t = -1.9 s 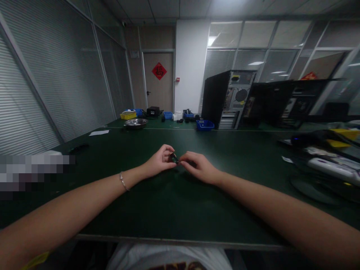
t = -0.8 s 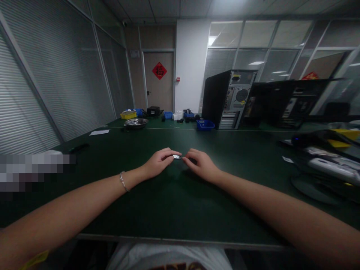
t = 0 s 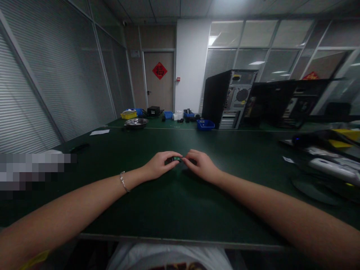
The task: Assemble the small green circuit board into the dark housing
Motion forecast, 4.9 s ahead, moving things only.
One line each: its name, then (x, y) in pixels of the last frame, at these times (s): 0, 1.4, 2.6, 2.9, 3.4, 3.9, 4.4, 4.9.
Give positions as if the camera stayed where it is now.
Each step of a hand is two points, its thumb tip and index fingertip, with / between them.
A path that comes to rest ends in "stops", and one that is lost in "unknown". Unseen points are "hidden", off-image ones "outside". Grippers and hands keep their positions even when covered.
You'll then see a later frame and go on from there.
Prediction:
small dark housing: (177, 158) (179, 158) (176, 172) (174, 169) (171, 161) (176, 159) (177, 161) (177, 163)
small green circuit board: (177, 159) hidden hidden (181, 170) (182, 169) (183, 160) (183, 161) (181, 162)
small black-handled screwdriver: (188, 160) (190, 159) (190, 159) (189, 161) (188, 168) (192, 161) (191, 163) (190, 164)
left hand: (178, 163)/(183, 157) (177, 160)/(182, 154) (178, 167)/(183, 168) (181, 180)/(179, 168) (177, 165)/(179, 158) (177, 168)/(178, 155) (179, 171)/(180, 158) (180, 171)/(182, 160)
right hand: (184, 161)/(185, 165) (184, 159)/(185, 165) (185, 159)/(185, 165) (185, 165)/(183, 165) (186, 174)/(180, 170) (185, 165)/(182, 159) (184, 166)/(181, 160) (182, 168)/(179, 161)

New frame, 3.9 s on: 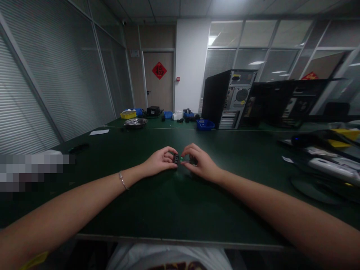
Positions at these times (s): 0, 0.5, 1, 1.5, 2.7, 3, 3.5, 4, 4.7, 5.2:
small green circuit board: (183, 160) (183, 160) (181, 162) hidden (175, 160) (175, 158) (175, 160) stops
left hand: (177, 168)/(178, 155) (179, 171)/(180, 158) (180, 170)/(181, 160) (178, 166)/(179, 159) (178, 165)/(182, 158) stops
right hand: (184, 165)/(182, 158) (183, 166)/(180, 160) (181, 167)/(179, 161) (181, 168)/(176, 159) (182, 163)/(184, 167) stops

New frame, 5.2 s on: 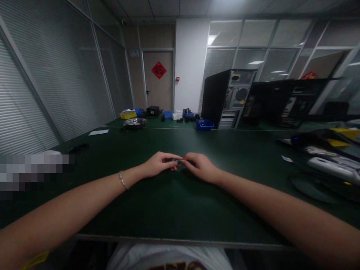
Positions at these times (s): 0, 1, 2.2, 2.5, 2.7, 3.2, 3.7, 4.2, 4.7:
left hand: (177, 165)/(184, 159) (178, 165)/(184, 159) (177, 162)/(177, 155) (176, 159)/(182, 154) (177, 160)/(183, 156) (177, 163)/(183, 159) (176, 162)/(182, 157) (177, 161)/(182, 156) (177, 161)/(181, 165)

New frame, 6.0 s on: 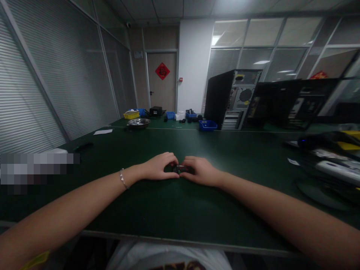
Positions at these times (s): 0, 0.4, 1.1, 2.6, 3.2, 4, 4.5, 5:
small dark housing: (175, 169) (178, 162) (177, 164) (177, 160) (175, 158) stops
small green circuit board: (181, 172) (184, 162) (182, 164) (179, 161) (178, 159) (176, 157) stops
small black-handled screwdriver: (188, 169) (192, 164) (191, 164) (191, 161) (193, 157) (190, 161) stops
left hand: (179, 179)/(178, 168) (179, 171)/(182, 160) (181, 174)/(182, 162) (177, 163)/(180, 159) (180, 164)/(182, 156) (179, 162)/(181, 156) stops
right hand: (183, 176)/(184, 172) (184, 168)/(184, 164) (183, 169)/(183, 164) (184, 164)/(182, 159) (187, 158)/(187, 158) (189, 165)/(182, 162) (187, 159)/(182, 150) (187, 159)/(184, 159)

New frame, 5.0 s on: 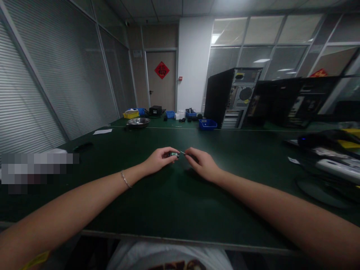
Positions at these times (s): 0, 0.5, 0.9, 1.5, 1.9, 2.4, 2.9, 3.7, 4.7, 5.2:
right hand: (187, 158)/(184, 157) (186, 160)/(185, 163) (186, 161)/(185, 164) (185, 162)/(185, 165) (185, 163)/(185, 166) (185, 164)/(184, 166) (185, 163)/(184, 166) (185, 162)/(185, 165) stops

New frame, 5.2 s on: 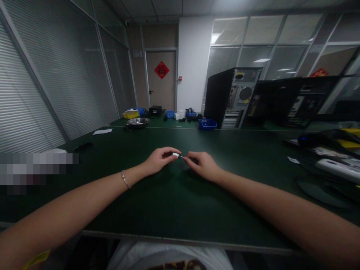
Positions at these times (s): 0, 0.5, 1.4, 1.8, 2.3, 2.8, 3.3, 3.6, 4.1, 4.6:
small dark housing: (176, 154) (177, 155) (178, 159) (176, 156) (178, 173) (175, 174) (174, 171) (175, 170) (178, 169) (178, 161)
small green circuit board: hidden hidden hidden hidden hidden (187, 176) (187, 176) (188, 177) (186, 175) (184, 159)
small black-handled screwdriver: (190, 159) (190, 159) (190, 160) (191, 158) (191, 158) (190, 159) (191, 166) (193, 167) (192, 168) (191, 159)
left hand: (177, 157)/(182, 153) (177, 158)/(182, 155) (179, 159)/(182, 155) (176, 154)/(179, 153) (180, 168)/(182, 169) (181, 168)/(183, 168) (178, 183)/(177, 171) (179, 179)/(177, 170) (178, 178)/(181, 167) (178, 170)/(179, 159)
right hand: (186, 160)/(186, 163) (186, 160)/(186, 164) (185, 161)/(185, 165) (186, 159)/(187, 164) (185, 158)/(186, 163) (185, 160)/(185, 164) (190, 179)/(183, 171) (194, 181)/(184, 174) (191, 180)/(185, 175) (186, 164)/(183, 158)

